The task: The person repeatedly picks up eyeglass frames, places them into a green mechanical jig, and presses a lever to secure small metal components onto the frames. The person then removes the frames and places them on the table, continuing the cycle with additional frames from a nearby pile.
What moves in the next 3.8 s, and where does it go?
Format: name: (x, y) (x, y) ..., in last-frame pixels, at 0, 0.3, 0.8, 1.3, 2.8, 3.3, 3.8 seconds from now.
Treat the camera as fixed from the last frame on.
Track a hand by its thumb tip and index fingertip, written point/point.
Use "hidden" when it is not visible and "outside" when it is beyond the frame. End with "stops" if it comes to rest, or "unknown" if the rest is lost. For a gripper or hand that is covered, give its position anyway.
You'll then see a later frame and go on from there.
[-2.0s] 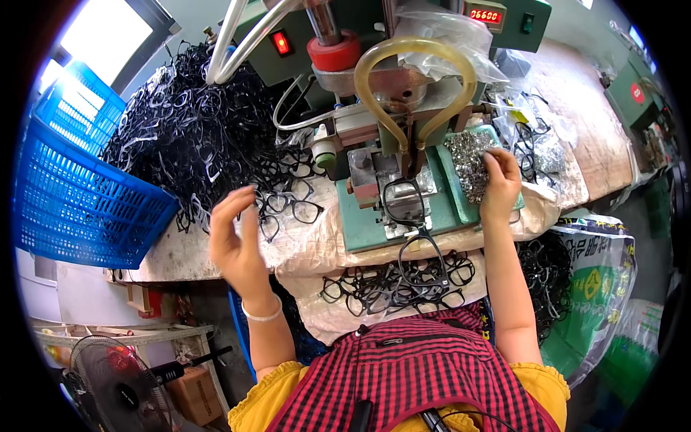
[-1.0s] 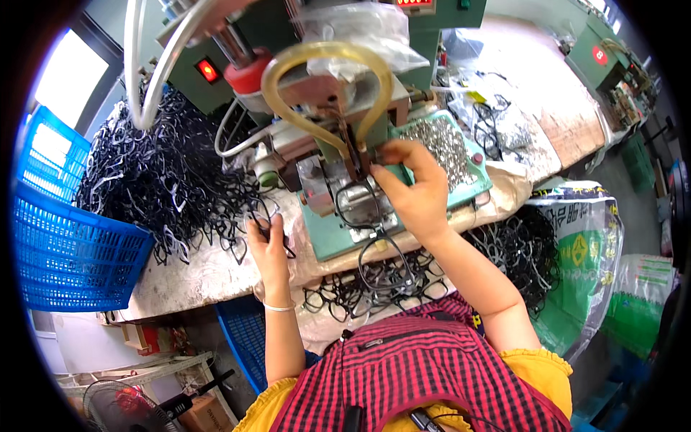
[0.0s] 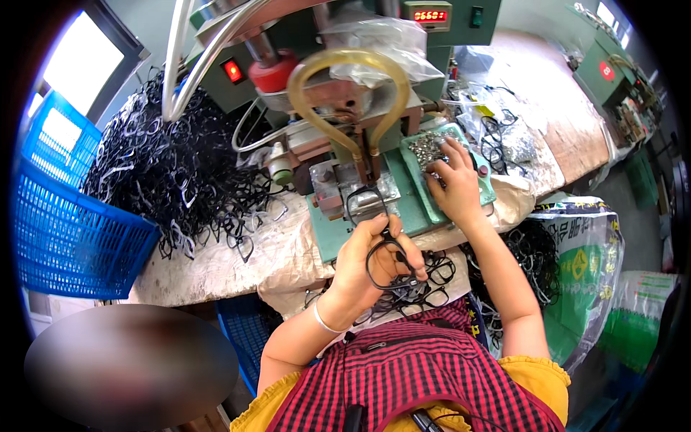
black eyeglass frame: hidden hidden hidden (227, 216) (380, 242) stops
left hand: (376, 213)/(393, 234) (362, 265)/(375, 269) (226, 221)/(223, 214) (224, 210)/(223, 206) (358, 299)/(374, 314) outside (258, 238)/(252, 235)
right hand: (434, 175)/(436, 169) (449, 155)/(450, 150) (447, 162)/(445, 157) (402, 172)/(401, 165) (465, 170)/(464, 165) (449, 163)/(450, 159) (417, 178)/(413, 169)

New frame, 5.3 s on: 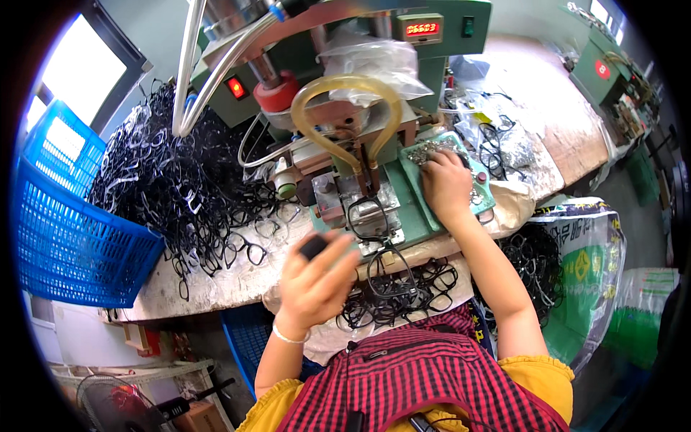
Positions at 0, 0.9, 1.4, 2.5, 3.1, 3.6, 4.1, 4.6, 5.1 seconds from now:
clear eyeglass frame: (278, 220) (263, 239) (249, 239) (384, 247) (384, 250) (384, 250) (384, 250) (384, 250) hidden
black eyeglass frame: hidden hidden hidden (246, 251) (246, 251) (269, 231) (257, 249) (251, 184) (266, 209)
left hand: (347, 266)/(355, 253) (266, 244)/(263, 241) (242, 228)/(245, 232) (383, 267)/(386, 251) (242, 244)/(242, 238) (259, 221)/(264, 217) (262, 256)/(266, 234) (250, 193)/(248, 172) (267, 219)/(267, 200)
right hand: (427, 171)/(427, 169) (459, 193)/(458, 183) (380, 188)/(393, 163) (430, 173)/(427, 167) (435, 166)/(434, 157) (419, 182)/(416, 171) (381, 187)/(387, 155) (370, 186)/(378, 153) (371, 190)/(382, 157)

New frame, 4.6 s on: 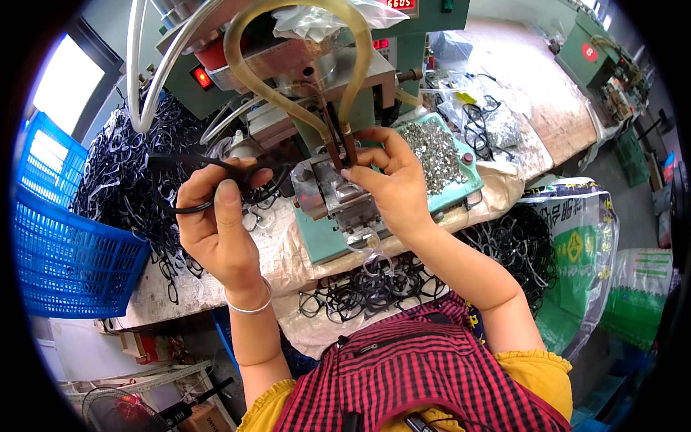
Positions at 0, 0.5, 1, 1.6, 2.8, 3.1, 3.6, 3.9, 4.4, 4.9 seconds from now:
black eyeglass frame: (216, 176) (235, 202) (215, 260) (229, 202) (366, 234) (366, 234) (366, 234) (366, 234) hidden hidden
clear eyeglass frame: hidden hidden hidden hidden hidden hidden (230, 217) (227, 192) (300, 274) (372, 234)
left hand: (222, 187)/(219, 164) (241, 212)/(240, 193) (228, 277)/(216, 240) (257, 209)/(254, 195) (220, 233)/(220, 229) (261, 215)/(262, 206) (227, 216)/(224, 209) (224, 197)/(216, 183) (285, 268)/(286, 246) (367, 230)/(368, 225)
right hand: (349, 171)/(356, 136) (350, 175)/(360, 140) (347, 179)/(355, 144) (358, 190)/(364, 143) (426, 140)/(425, 138) (447, 159)/(447, 152) (377, 167)/(378, 144) (359, 174)/(368, 140) (447, 189)/(454, 176) (433, 159)/(436, 155)

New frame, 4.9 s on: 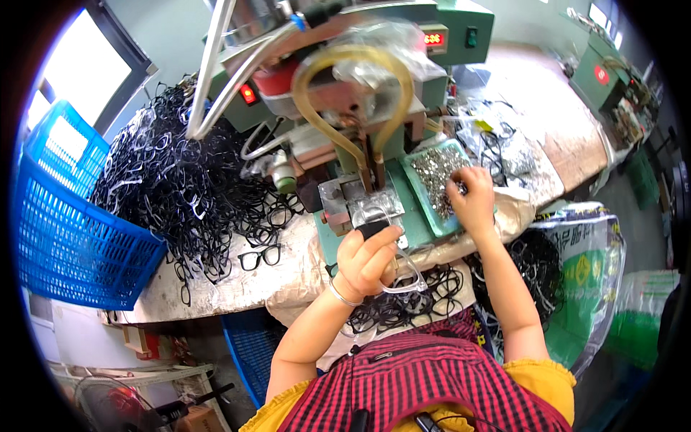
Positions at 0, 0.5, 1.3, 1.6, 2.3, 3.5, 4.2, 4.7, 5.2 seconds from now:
black eyeglass frame: (259, 257) (259, 257) (270, 259) (293, 273) (344, 272) (389, 252) (389, 252) (389, 252) hidden
black eyeglass frame: hidden hidden hidden hidden hidden hidden (265, 243) (303, 243) (391, 248)
left hand: (388, 247)/(390, 243) (269, 282)/(261, 273) (273, 266)/(273, 258) (283, 265)/(290, 263) (355, 250)/(362, 243) (273, 219)/(266, 218) (268, 246)/(268, 242) (322, 237)/(323, 227) (386, 261)/(396, 248)
right hand: (450, 183)/(453, 180) (450, 175)/(450, 170) (453, 206)/(457, 199) (388, 189)/(397, 165) (414, 198)/(412, 179) (441, 176)/(440, 168) (388, 193)/(393, 171) (392, 201)/(391, 174) (433, 191)/(433, 183)

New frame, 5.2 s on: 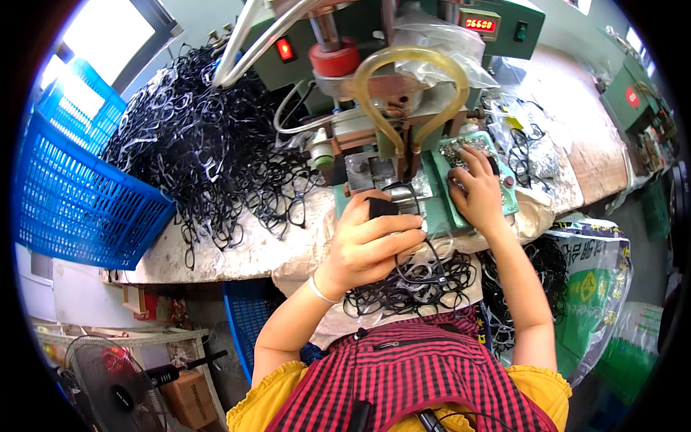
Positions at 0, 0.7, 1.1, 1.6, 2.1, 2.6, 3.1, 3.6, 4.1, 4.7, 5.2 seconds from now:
black eyeglass frame: hidden hidden hidden (278, 198) (398, 238) (412, 234) (410, 236) (410, 236) (410, 236) hidden hidden
black eyeglass frame: hidden hidden hidden hidden hidden hidden hidden hidden (280, 197) (339, 229) (274, 153)
left hand: (408, 245)/(420, 233) (302, 188)/(291, 183) (287, 203)/(284, 202) (283, 201)/(286, 199) (397, 247)/(412, 235) (409, 248)/(419, 235) (247, 197)/(246, 192) (243, 197)/(244, 197) (268, 205)/(273, 191) (353, 236)/(349, 222) (284, 166)/(287, 147)
right hand: (459, 180)/(461, 173) (463, 158)/(465, 151) (486, 197)/(486, 190) (414, 178)/(426, 153) (451, 178)/(453, 163) (456, 177)/(455, 166) (472, 159)/(471, 151) (486, 195)/(485, 187) (415, 179)/(425, 151) (405, 180)/(418, 147) (406, 178)/(418, 152)

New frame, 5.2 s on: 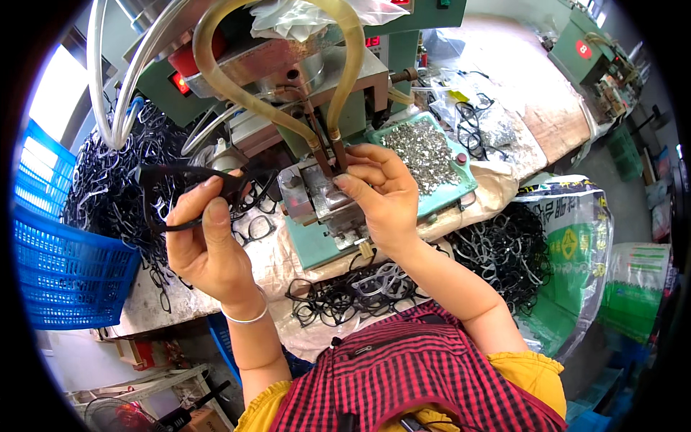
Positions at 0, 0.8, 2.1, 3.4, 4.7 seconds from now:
black eyeglass frame: (200, 189) (364, 240) (338, 282) stops
black eyeglass frame: hidden hidden hidden (236, 202) (364, 231)
left hand: (206, 203)/(207, 182) (351, 250)/(359, 239) (202, 208)/(207, 181) (254, 213)/(255, 203) (236, 222)/(222, 221)
right hand: (342, 182)/(351, 152) (425, 159)/(426, 153) (384, 177)/(384, 162) (351, 194)/(359, 150) (416, 142)/(415, 136)

